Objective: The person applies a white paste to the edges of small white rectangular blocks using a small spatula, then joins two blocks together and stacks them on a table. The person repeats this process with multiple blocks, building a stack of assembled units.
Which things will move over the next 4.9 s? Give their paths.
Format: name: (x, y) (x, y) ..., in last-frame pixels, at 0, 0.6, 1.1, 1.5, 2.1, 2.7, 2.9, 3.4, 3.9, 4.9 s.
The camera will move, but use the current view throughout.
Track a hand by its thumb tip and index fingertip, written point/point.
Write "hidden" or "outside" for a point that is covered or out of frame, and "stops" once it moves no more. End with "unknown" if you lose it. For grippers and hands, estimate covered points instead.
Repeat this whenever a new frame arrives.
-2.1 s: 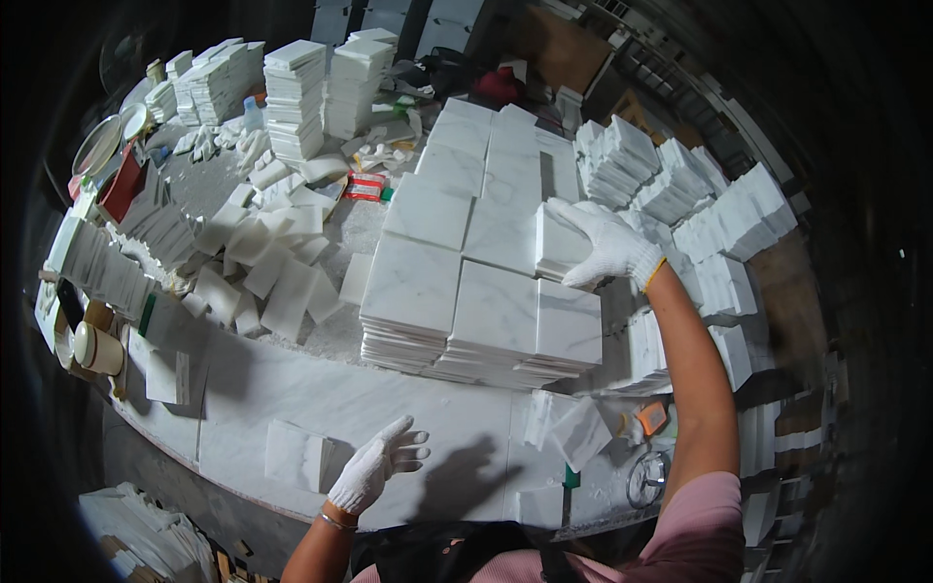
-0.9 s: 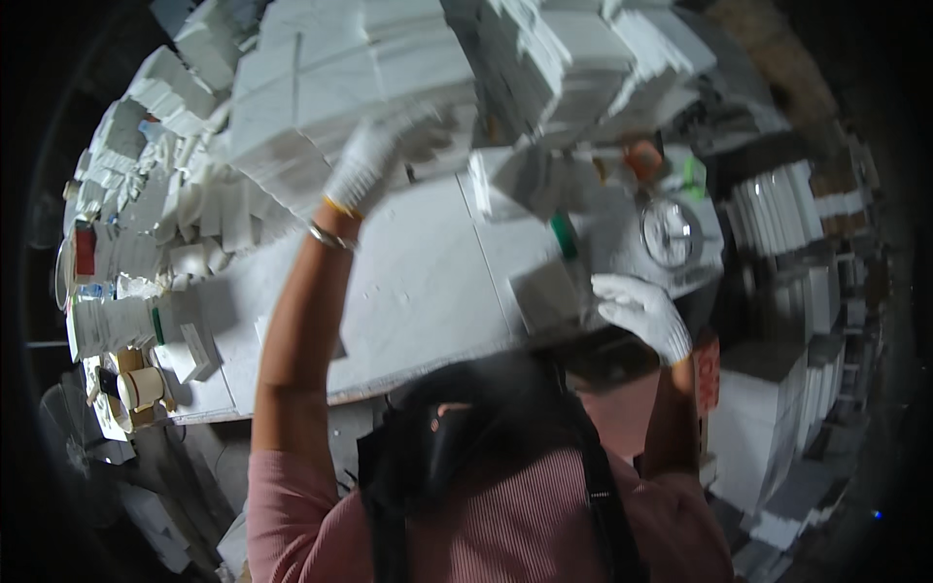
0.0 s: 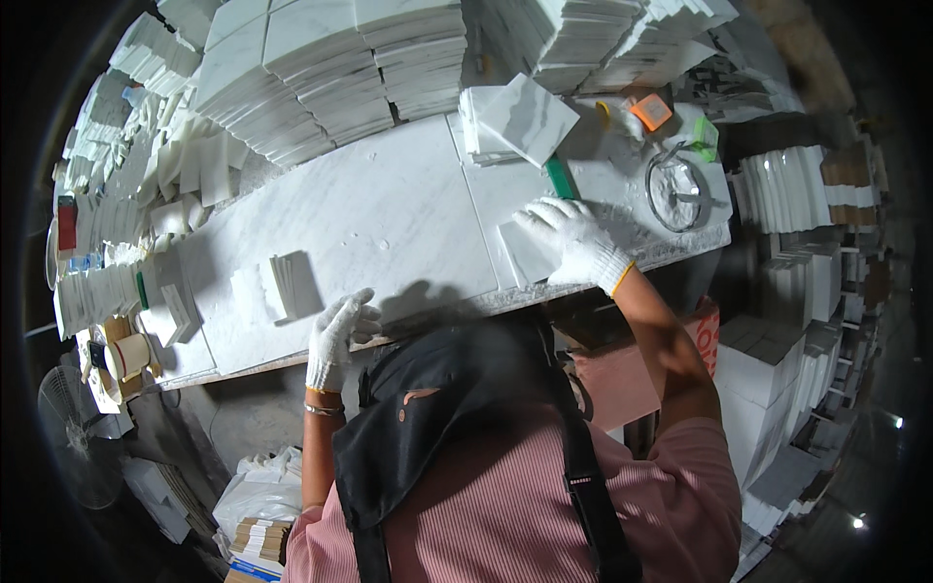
small stack of white marble tiles: (534, 248) (571, 244) (637, 215) (599, 217) (597, 200) (585, 202) (544, 220) (489, 228) (450, 253) (410, 224)
left hand: (353, 301)/(370, 297) (506, 227)/(546, 236) (605, 229)/(606, 216) (564, 202)/(569, 196) (551, 188)/(568, 183) (606, 229)/(594, 189) (580, 238)/(564, 192) (425, 214)/(451, 196) (370, 218)/(440, 198) (343, 190)/(411, 174)
right hand: (551, 274)/(520, 214) (561, 293)/(589, 195) (705, 172)/(715, 121) (688, 64)/(687, 19) (711, 44)/(710, 7) (585, 259)/(608, 143) (550, 279)/(550, 163) (499, 215)/(491, 170) (443, 248)/(456, 162) (436, 268)/(364, 181)

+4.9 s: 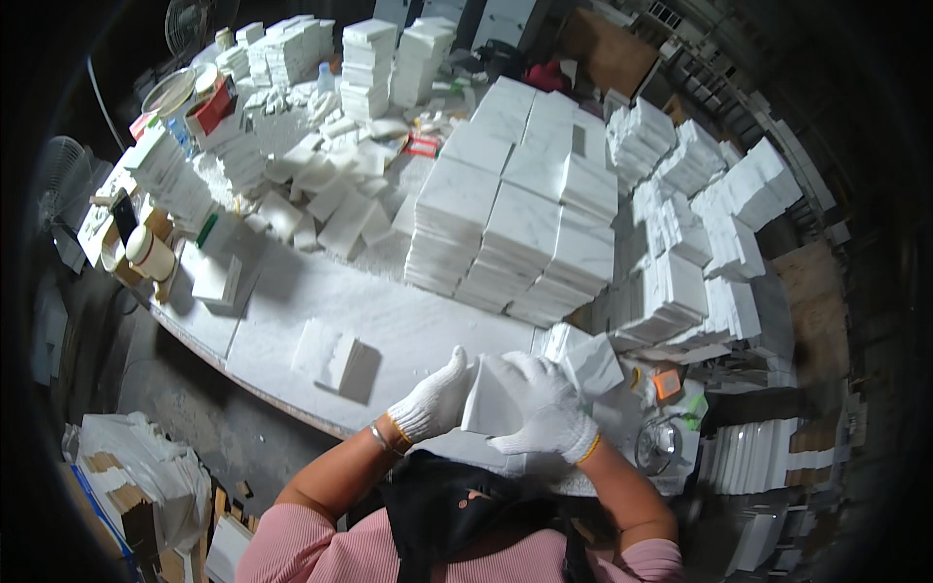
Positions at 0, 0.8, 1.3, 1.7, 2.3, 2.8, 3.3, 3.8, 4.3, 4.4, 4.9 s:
small stack of white marble tiles: (496, 398) (546, 172) (546, 177) (541, 176) (542, 176) (592, 191) stops
small stack of white marble tiles: (547, 448) (547, 448) (547, 448) (547, 448) (547, 448) (547, 448) (547, 448) (540, 447) (597, 460) (616, 459) (617, 451)
left hand: (464, 346)/(503, 361) (351, 321)/(394, 323) (368, 311)/(406, 315) (380, 320)/(410, 318) (381, 329)/(409, 324) (411, 363)/(426, 356) (452, 433)/(453, 423) (450, 446)/(451, 431) (556, 455)/(543, 440) (577, 452)/(564, 440) (588, 458)/(603, 437)
right hand: (495, 435)/(491, 355) (537, 200)/(529, 133) (542, 206)/(531, 139) (537, 204)/(527, 140) (536, 202)/(529, 143) (571, 451)/(557, 401) (578, 488)/(594, 455) (544, 471)/(543, 423) (618, 458)/(580, 440) (629, 470)/(600, 440) (618, 482)/(632, 442)

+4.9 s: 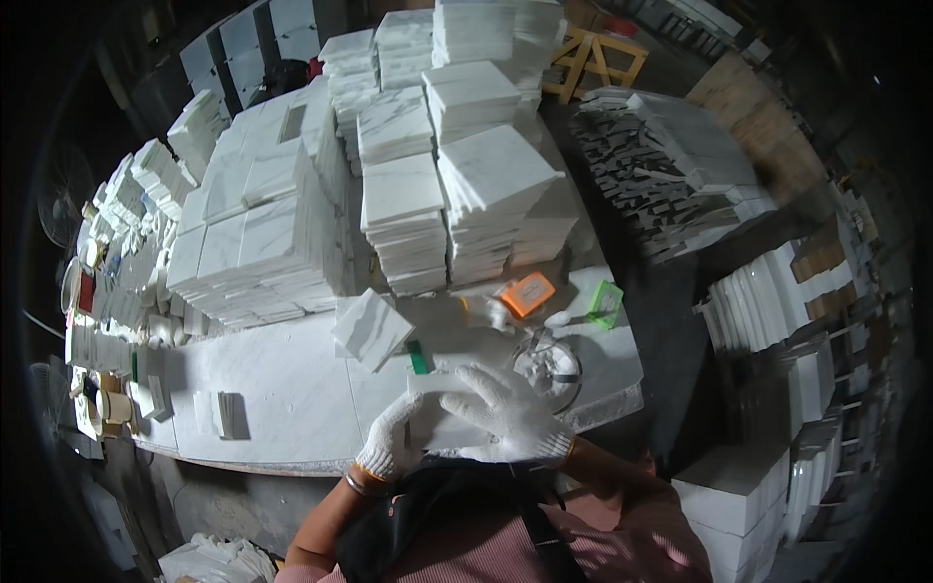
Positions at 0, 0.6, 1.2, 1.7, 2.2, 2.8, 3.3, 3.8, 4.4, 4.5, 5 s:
small stack of white marble tiles: (445, 411) (440, 399) (429, 426) (420, 419) (388, 436) (315, 439) (275, 412) (270, 417) (265, 414) (262, 413) (257, 408)
few white marble tiles: hidden (554, 194) (578, 193) (483, 383) hidden hidden hidden hidden hidden hidden hidden
left hand: (430, 425)/(436, 396) (414, 398)/(428, 386) (398, 396)/(401, 372) (433, 400)/(444, 377) (403, 414)/(418, 388) (339, 420)/(359, 394) (277, 404)/(311, 395) (268, 413)/(296, 394) (255, 390)/(284, 386) (245, 386)/(284, 379) (247, 398)/(268, 371)
right hand: (464, 447)/(448, 398) (545, 224)/(532, 174) (574, 235)/(589, 159) (483, 423)/(494, 333) (405, 466)/(380, 400) (345, 482)/(303, 404) (290, 449)/(278, 377) (291, 448)/(304, 361) (275, 386)/(301, 346) (277, 384)/(300, 346) (289, 438)/(246, 363)

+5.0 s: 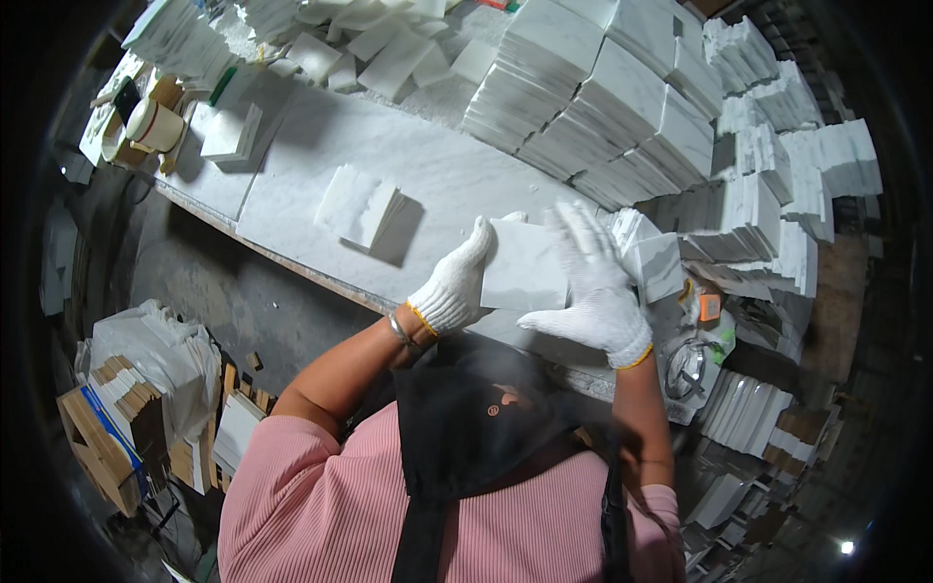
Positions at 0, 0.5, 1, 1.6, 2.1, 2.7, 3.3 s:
small stack of white marble tiles: (525, 265) (544, 195) outside outside stops
left hand: (447, 219)/(506, 212) (466, 163)/(516, 160) (408, 175)/(460, 172) (399, 160)/(446, 160) (386, 163)/(430, 160) (456, 217)/(473, 212) (544, 356)/(533, 336)
right hand: (529, 317)/(551, 208) (538, 254)/(538, 134) (582, 24)/outside (586, 32)/outside outside (719, 314)/(727, 242) (694, 444)/(691, 408)

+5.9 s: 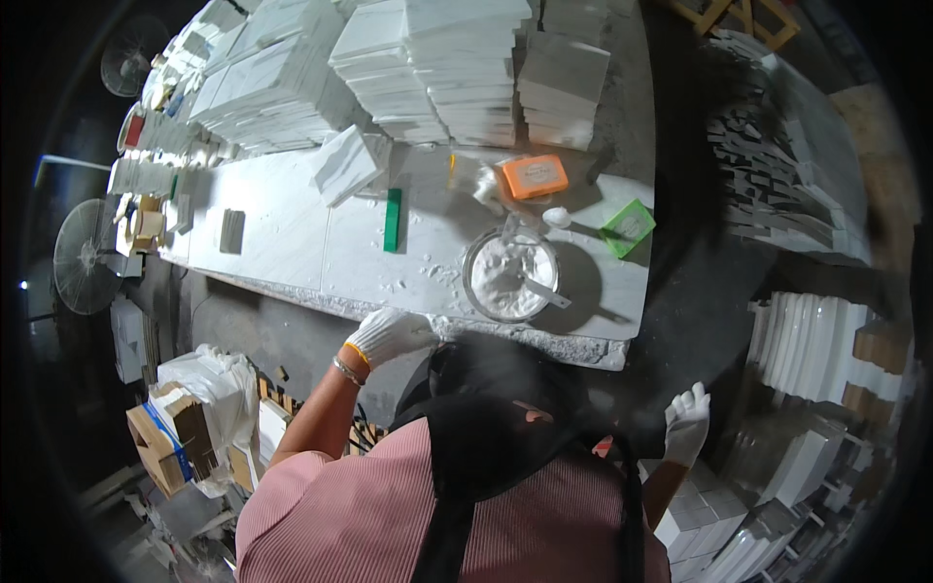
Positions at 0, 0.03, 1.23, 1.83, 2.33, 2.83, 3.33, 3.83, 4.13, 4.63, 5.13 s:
left hand: (435, 342)/(424, 339) (436, 340)/(424, 338) (694, 379)/(699, 369) (771, 271)/(757, 260) (810, 230)/(807, 214) (829, 227)/(839, 224) (822, 230)/(832, 232) (827, 229)/(834, 234) (825, 228)/(831, 236) (828, 229)/(830, 232) (835, 230)/(823, 220)
right hand: (709, 393)/(698, 380) (705, 397)/(693, 385) (733, 410)/(723, 407) (757, 381)/(748, 380) (774, 342)/(768, 345) (831, 252)/(843, 256) (827, 248)/(837, 249) (832, 250)/(842, 248) (833, 249)/(837, 246) stops

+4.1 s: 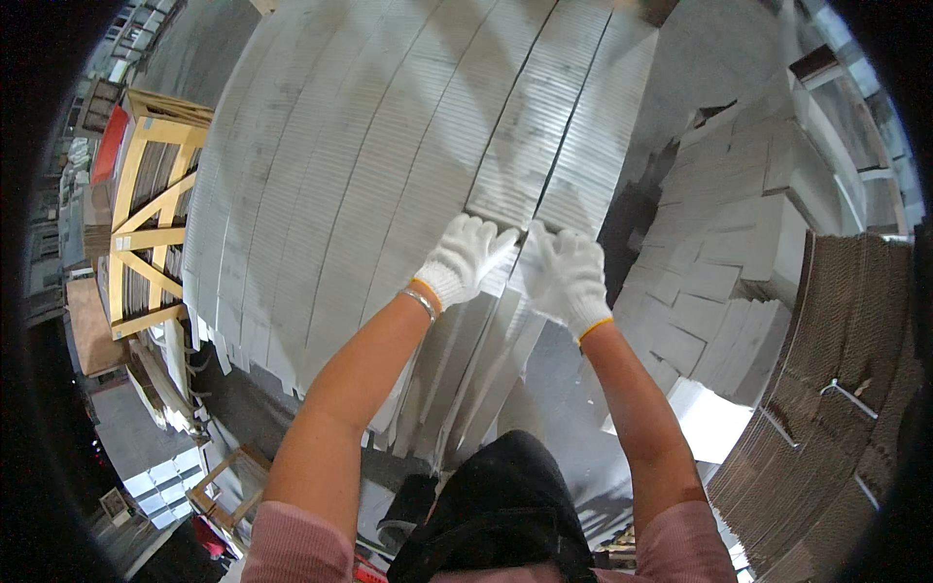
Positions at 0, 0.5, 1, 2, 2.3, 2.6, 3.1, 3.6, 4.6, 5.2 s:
thick stack of grey-veined marble tiles: (491, 262) (487, 271) (447, 453) (366, 546) outside outside outside outside outside outside
thick stack of white marble tiles: (545, 267) (542, 277) (543, 259) (519, 524) (531, 550) outside outside outside outside outside
left hand: (479, 267)/(505, 232) (479, 282)/(491, 255) (448, 472)/(434, 422) (396, 541)/(409, 515) (553, 580)/(566, 559) outside/(600, 582) outside/(637, 582) outside outside outside
right hand: (535, 273)/(538, 227) (540, 288)/(520, 234) (536, 277)/(519, 230) outside/(549, 562) outside outside outside outside outside outside

